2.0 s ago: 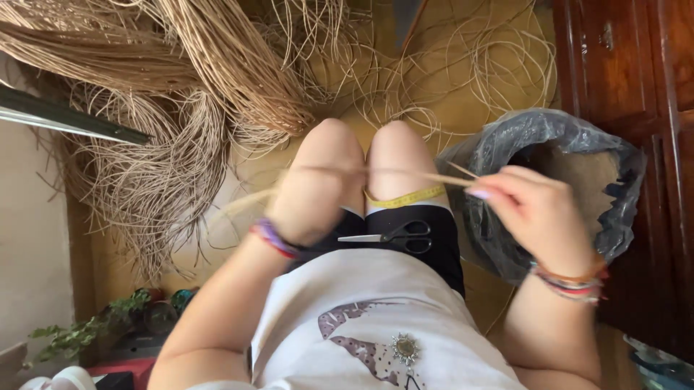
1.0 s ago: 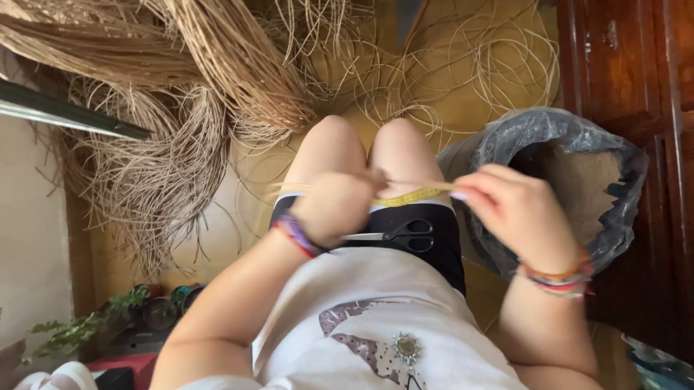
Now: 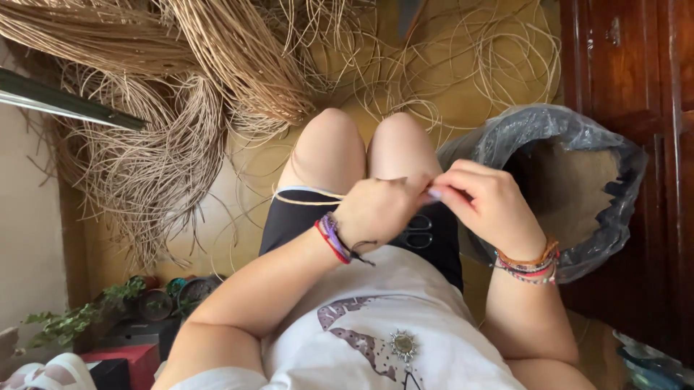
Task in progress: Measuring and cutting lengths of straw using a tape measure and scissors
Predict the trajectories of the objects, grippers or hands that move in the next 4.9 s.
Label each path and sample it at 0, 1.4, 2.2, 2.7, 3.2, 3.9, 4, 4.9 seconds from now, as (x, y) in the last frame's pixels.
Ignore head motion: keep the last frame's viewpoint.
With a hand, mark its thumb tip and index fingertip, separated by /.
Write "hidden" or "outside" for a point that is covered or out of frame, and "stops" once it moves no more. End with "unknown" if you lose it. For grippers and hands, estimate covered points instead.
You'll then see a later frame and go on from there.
bunch of thin straw strands: (418, 191) (396, 157) (377, 183) (398, 185) (403, 189) (399, 193) (392, 191) (357, 156)
black-handled scissors: (412, 231) (412, 231) (412, 231) (412, 231) (412, 231) (412, 231) (412, 231) (391, 216)
left hand: (426, 200)/(419, 189) (315, 157)/(326, 120) (414, 197)/(408, 178) (401, 203)/(412, 151) (407, 203)/(400, 186) (386, 208)/(387, 208) (382, 196)/(377, 199) (356, 157)/(359, 169)
right hand: (436, 187)/(431, 189) (473, 174)/(470, 174) (418, 186)/(413, 187) (416, 188)/(414, 190) (408, 186)/(410, 195) (417, 190)/(418, 195) (426, 185)/(427, 192) (415, 233)/(408, 210)

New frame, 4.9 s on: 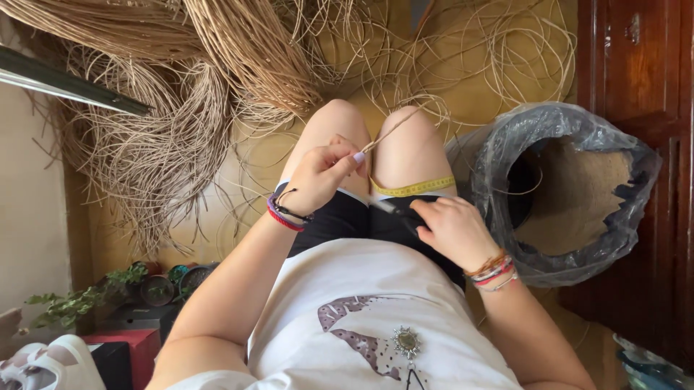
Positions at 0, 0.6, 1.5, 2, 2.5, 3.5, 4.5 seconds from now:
bunch of thin straw strands: (367, 149) (390, 176) (364, 131) (382, 133) (402, 141) (434, 157) (407, 172)
black-handled scissors: (399, 212) (409, 183) (375, 214) (403, 222) stops
left hand: (365, 151)/(368, 164) (385, 182)/(381, 203) (362, 140)/(363, 160) (382, 144)/(397, 150) (404, 147)/(418, 150) (388, 180)/(410, 167) (422, 205)/(411, 111)
right hand: (421, 230)/(416, 207) (404, 222)/(404, 201) (403, 219)/(398, 212) (423, 160)/(409, 163) (405, 148)/(391, 147) (487, 171)/(491, 176) (467, 184)/(474, 187)

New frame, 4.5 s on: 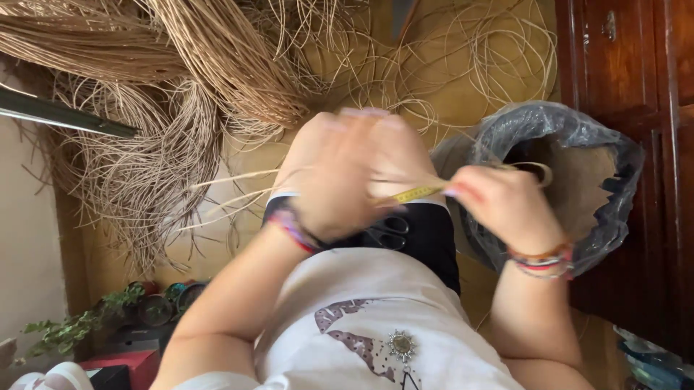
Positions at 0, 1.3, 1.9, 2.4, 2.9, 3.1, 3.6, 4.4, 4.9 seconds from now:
bunch of thin straw strands: (393, 180) (413, 180) (399, 160) (407, 172) (416, 196) (380, 140) (380, 155) (405, 194) (393, 198)
left hand: (408, 212)/(391, 121) (376, 195)/(400, 173) (343, 177)/(342, 182) (359, 187)/(377, 171) (409, 204)/(413, 195) (300, 137)/(284, 137) (314, 155)/(300, 156) (398, 205)/(394, 196) (407, 209)/(405, 185)
right hand: (451, 188)/(458, 191) (480, 196)/(480, 192) (508, 190)/(507, 185) (488, 196)/(491, 193) (446, 204)/(448, 200) (523, 189)/(523, 192) (502, 190)/(499, 190) (425, 200)/(421, 196) (413, 199)/(405, 193)

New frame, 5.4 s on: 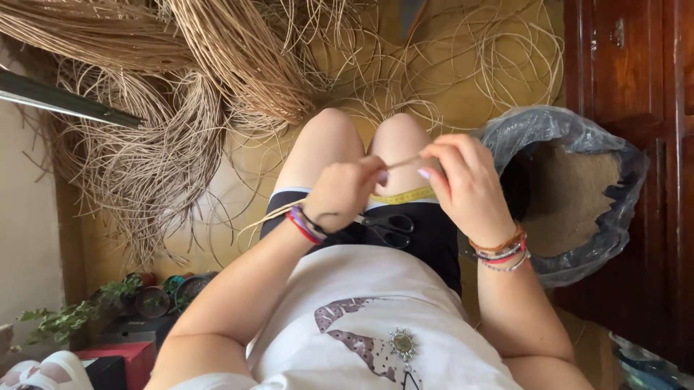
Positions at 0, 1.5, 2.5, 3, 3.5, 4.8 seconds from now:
bunch of thin straw strands: (388, 168) (353, 148) (376, 128) (346, 132) (390, 162) (370, 128)
black-handled scissors: (380, 226) (396, 215) (389, 236) stops
left hand: (381, 175)/(384, 173) (349, 161)/(355, 176) (382, 140)/(392, 130) (351, 137)/(362, 136) (313, 178)/(316, 169) (279, 113)/(263, 128)
right hand: (422, 170)/(421, 154) (409, 234)/(402, 191) (377, 184)/(374, 184) (369, 151)/(375, 145) (449, 152)/(455, 151) (504, 182)/(518, 188)

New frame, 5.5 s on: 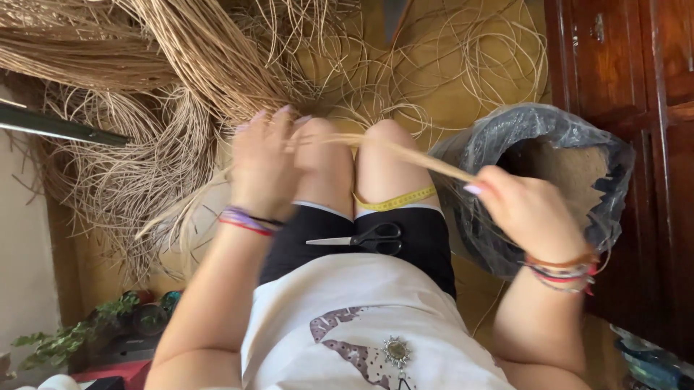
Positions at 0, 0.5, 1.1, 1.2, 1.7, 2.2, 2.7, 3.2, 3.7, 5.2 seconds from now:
bunch of thin straw strands: (363, 142) (373, 154) (403, 189) (415, 201) (400, 183) (410, 193) (401, 179) (414, 199) (409, 199) (374, 174)
left hand: (297, 163)/(306, 123) (336, 142)/(343, 114) (399, 202)/(414, 184) (410, 206)/(402, 202) (369, 191)/(371, 156) (390, 197)/(404, 188) (376, 190)/(385, 177) (406, 214)/(407, 202) (390, 204)/(400, 167) (368, 181)/(368, 183)
right hand: (472, 189)/(487, 191) (464, 193)/(477, 196) (432, 199)/(447, 201) (431, 201)/(444, 202) (436, 194)/(437, 191) (444, 197)/(449, 196) (452, 198)/(456, 196) (448, 201)/(444, 199) (436, 201)/(435, 198) (407, 175)/(403, 153)

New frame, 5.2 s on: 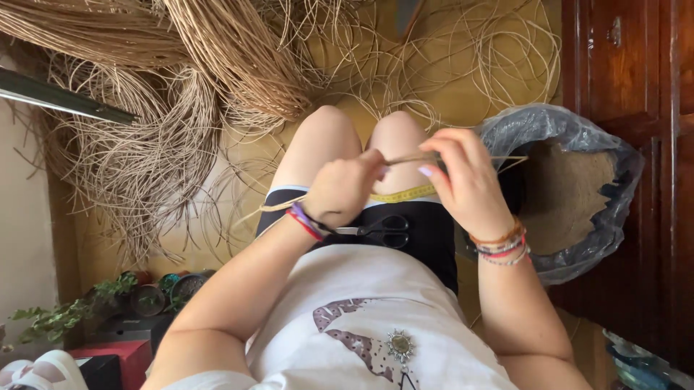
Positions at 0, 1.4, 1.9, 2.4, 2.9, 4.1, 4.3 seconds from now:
bunch of thin straw strands: (388, 164) (391, 179) (364, 147) (358, 140) (328, 122) (364, 161) (363, 139)
black-handled scissors: (371, 231) (415, 185) (411, 186) (360, 227) stops
left hand: (381, 171)/(381, 173) (381, 186)/(378, 208) (352, 165)/(354, 183) (351, 155)/(345, 174) (331, 133)/(336, 147) (336, 173)/(336, 169) (331, 151)/(338, 144)
right hand: (423, 166)/(419, 143) (416, 214)/(407, 212) (399, 227)/(395, 193) (380, 233)/(374, 220) (425, 174)/(426, 163) (413, 185)/(408, 162) (447, 160)/(452, 173)

